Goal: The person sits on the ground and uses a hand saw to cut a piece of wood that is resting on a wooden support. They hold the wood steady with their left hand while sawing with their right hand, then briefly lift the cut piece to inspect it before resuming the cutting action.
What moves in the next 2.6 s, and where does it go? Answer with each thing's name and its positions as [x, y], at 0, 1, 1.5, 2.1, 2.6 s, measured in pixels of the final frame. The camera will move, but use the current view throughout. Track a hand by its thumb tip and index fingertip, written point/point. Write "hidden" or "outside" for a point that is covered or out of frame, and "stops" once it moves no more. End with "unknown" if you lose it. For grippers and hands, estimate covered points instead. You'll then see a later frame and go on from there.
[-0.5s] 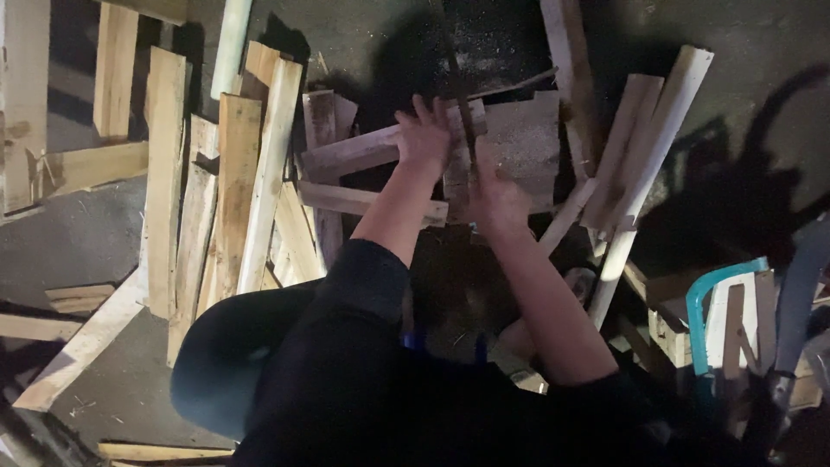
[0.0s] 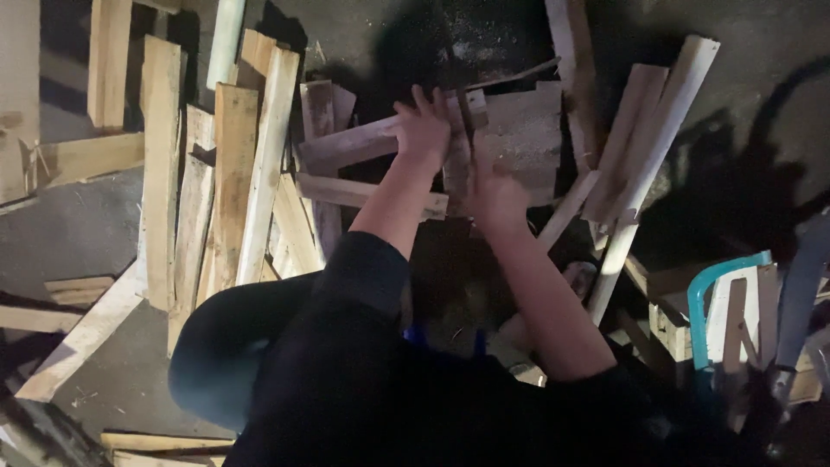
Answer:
hand saw with dark blade: [464, 114] [497, 204] [464, 118] [487, 195] [483, 169]
left hand: [429, 122]/[433, 91] [437, 148]/[437, 93] [432, 132]/[434, 99] [434, 140]/[436, 95] [433, 146]/[434, 96]
right hand: [466, 184]/[477, 156] [505, 288]/[517, 256] [472, 193]/[483, 149] [493, 261]/[501, 232] [491, 242]/[504, 209]

